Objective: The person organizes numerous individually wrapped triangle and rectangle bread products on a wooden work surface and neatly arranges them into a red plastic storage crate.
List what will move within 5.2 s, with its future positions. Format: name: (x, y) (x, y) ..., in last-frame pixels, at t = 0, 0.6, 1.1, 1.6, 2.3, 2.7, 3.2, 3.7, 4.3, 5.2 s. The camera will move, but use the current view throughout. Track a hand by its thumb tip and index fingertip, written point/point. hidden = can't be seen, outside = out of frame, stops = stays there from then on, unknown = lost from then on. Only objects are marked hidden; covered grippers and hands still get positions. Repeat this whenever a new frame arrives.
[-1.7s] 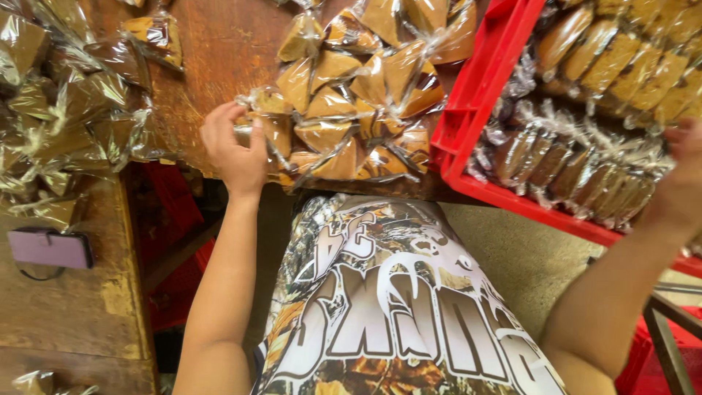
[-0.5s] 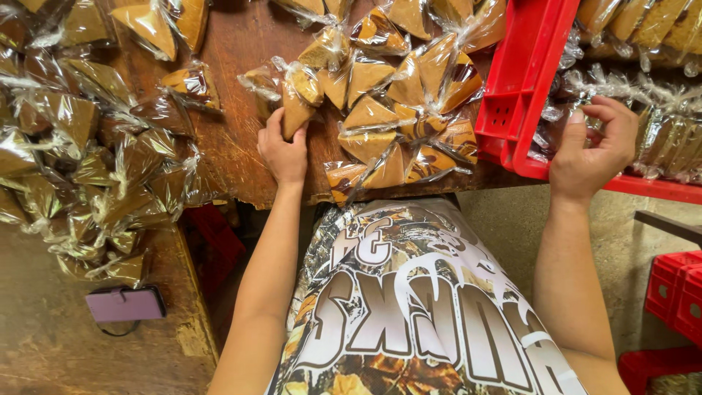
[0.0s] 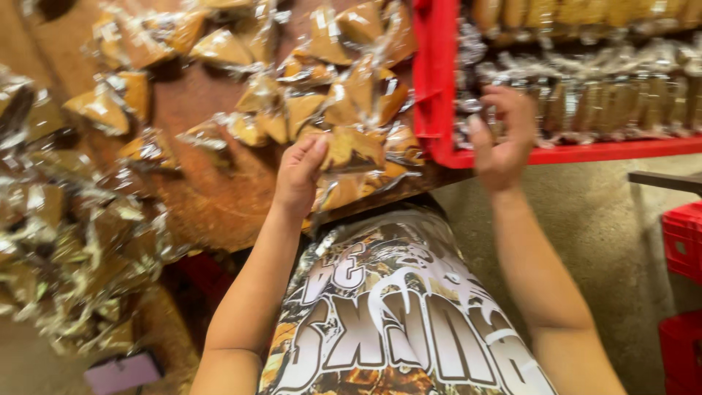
wrapped yellow marbled bread: (351, 150) outside outside outside outside outside outside hidden hidden hidden
pile of wrapped golden triangle breads: (324, 99) (324, 99) (324, 99) (324, 99) (324, 99) (324, 99) (324, 99) (324, 99) (349, 117) (342, 44)
left hand: (321, 142)/(334, 146) (596, 107)/(586, 74) (630, 83)/(618, 63) outside outside outside outside (493, 118)/(468, 77) (353, 200)/(311, 167) (253, 120)/(222, 106)
right hand: (473, 126)/(485, 104) outside outside outside outside outside outside outside (371, 206)/(372, 165) (333, 99)/(352, 60)

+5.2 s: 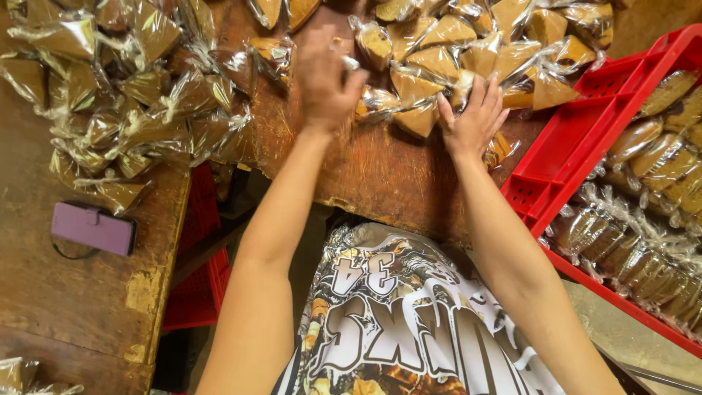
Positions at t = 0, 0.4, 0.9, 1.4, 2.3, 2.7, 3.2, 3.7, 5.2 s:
pile of wrapped golden triangle breads: (472, 60) (476, 34) (470, 47) (520, 21) (512, 15) (479, 31) stops
pile of wrapped brown triangle breads: (121, 93) (121, 93) (121, 93) (121, 93) (121, 93) (121, 93) (121, 93) (129, 65) (154, 2)
left hand: (360, 74)/(344, 42) (282, 2)/outside outside outside (450, 147)/(445, 83) (290, 181)/(264, 154) (72, 183)/(29, 193) (49, 154)/(20, 148) outside
right hand: (437, 101)/(477, 79) (424, 154)/(469, 121) (416, 139)/(456, 104) (466, 79)/(500, 45) (437, 229)/(440, 203) (375, 242)/(371, 221) (241, 243)/(216, 221) (175, 199)/(159, 173) outside

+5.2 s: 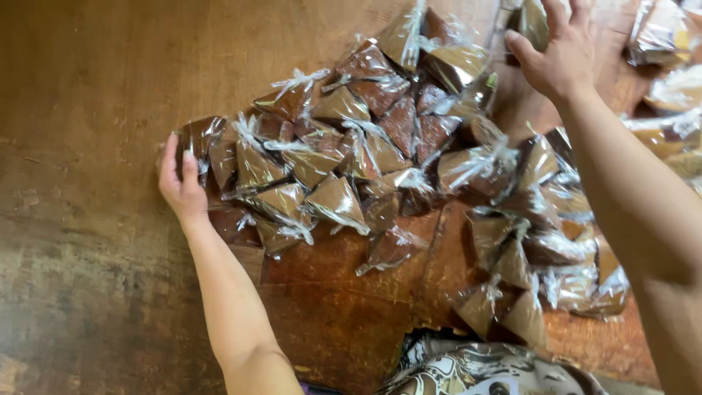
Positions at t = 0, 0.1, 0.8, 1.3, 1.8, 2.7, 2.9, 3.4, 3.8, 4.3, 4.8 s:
pile of wrapped brown triangle breads: (373, 170) (371, 170) (415, 189) (451, 209) (468, 227) (518, 266) stops
pair of wrapped dark brown breads: hidden hidden (409, 46) (439, 70) (597, 175) outside outside outside outside outside outside
left hand: (185, 154)/(171, 139) (197, 134)/(182, 114) (332, 122)/(326, 78) (365, 71)/(357, 57) (388, 143)/(357, 128) outside outside outside outside outside outside
right hand: (518, 47)/(544, 2) (491, 27)/outside (396, 90)/(396, 59) (447, 91)/(435, 45) (582, 154)/(593, 137) outside outside outside outside outside outside

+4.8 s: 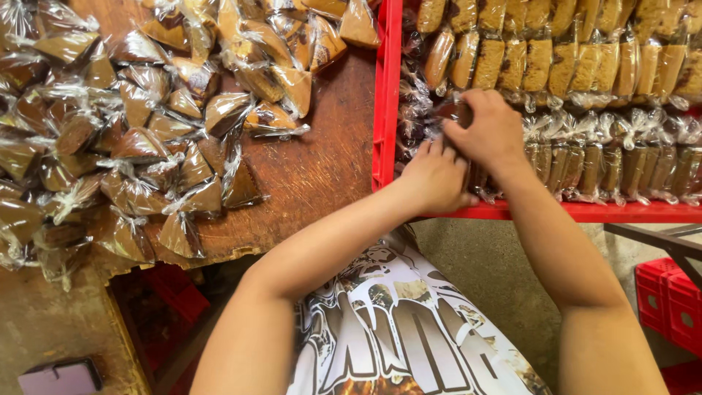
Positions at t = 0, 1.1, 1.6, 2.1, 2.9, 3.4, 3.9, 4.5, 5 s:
pair of wrapped dark brown breads: (455, 115) (440, 86) (426, 118) stops
stack of wrapped dark brown breads: hidden hidden hidden hidden (129, 149) (308, 227) (307, 210) (273, 214) (272, 221)
left hand: (477, 200)/(459, 155) (387, 269)/(385, 230) (384, 273)/(385, 235) (316, 233)/(309, 207) (176, 164)/(151, 138) (274, 205)/(268, 180) (186, 116)/(155, 110) (256, 228)/(247, 200) (213, 181)/(208, 167)
right hand: (449, 123)/(465, 97) (434, 95)/(459, 57) (421, 144)/(443, 144) (457, 138)/(472, 141) (294, 240)/(293, 228) (312, 197)/(292, 194) (307, 193)/(305, 192) (291, 192)/(269, 185) (282, 216)/(269, 197)

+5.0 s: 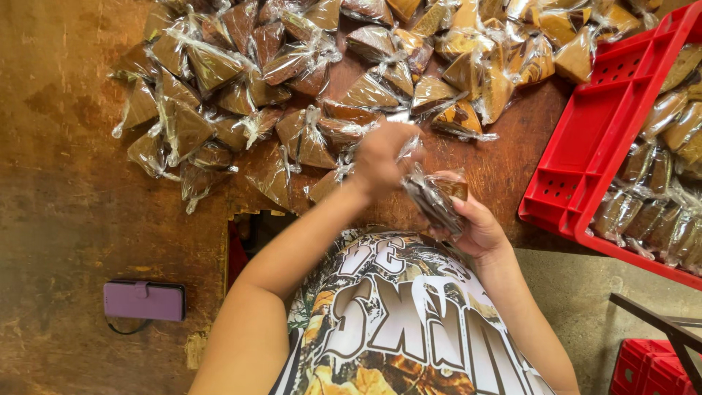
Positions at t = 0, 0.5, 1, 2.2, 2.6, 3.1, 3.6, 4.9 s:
stack of wrapped dark brown breads: (437, 203) (435, 192) (438, 165) outside outside outside outside (699, 213)
left hand: (416, 146)/(409, 130) (296, 85)/(281, 68) (418, 183)/(399, 119) outside (665, 244)/(638, 220) outside/(688, 214) outside/(672, 206) outside
right hand: (460, 203)/(437, 179) (451, 197)/(454, 166) (466, 193)/(457, 145) outside outside outside outside outside/(700, 201)

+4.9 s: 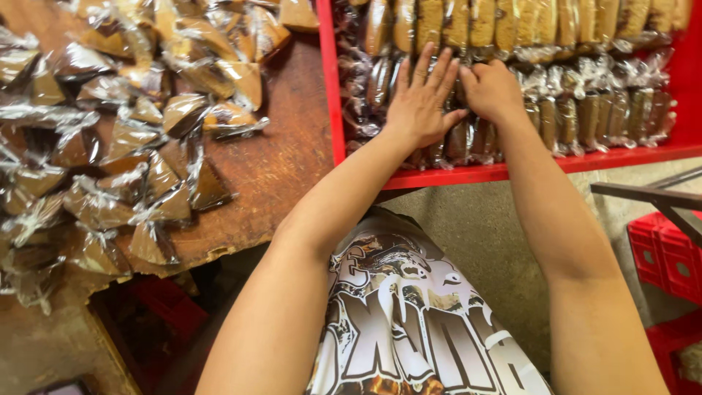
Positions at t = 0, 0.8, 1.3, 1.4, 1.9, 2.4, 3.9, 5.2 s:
stack of wrapped dark brown breads: (461, 93) (430, 104) stops
stack of wrapped dark brown breads: hidden (3, 188) (12, 185) (20, 186) (140, 250) (84, 253) (109, 253) (232, 249)
left hand: (465, 113)/(454, 59) (146, 206)/(128, 189) (62, 181)/(33, 175) (65, 181)/(48, 178) (53, 211)/(38, 195) (31, 203)/(22, 204) (63, 184)/(12, 177) (244, 233)/(254, 205)
right hand: (462, 71)/(470, 77) (227, 231)/(218, 218) (137, 293)/(129, 267) (136, 291)/(122, 247) (173, 233)/(181, 208) (130, 227)/(136, 206) (163, 216)/(156, 214) (303, 242)/(280, 204)

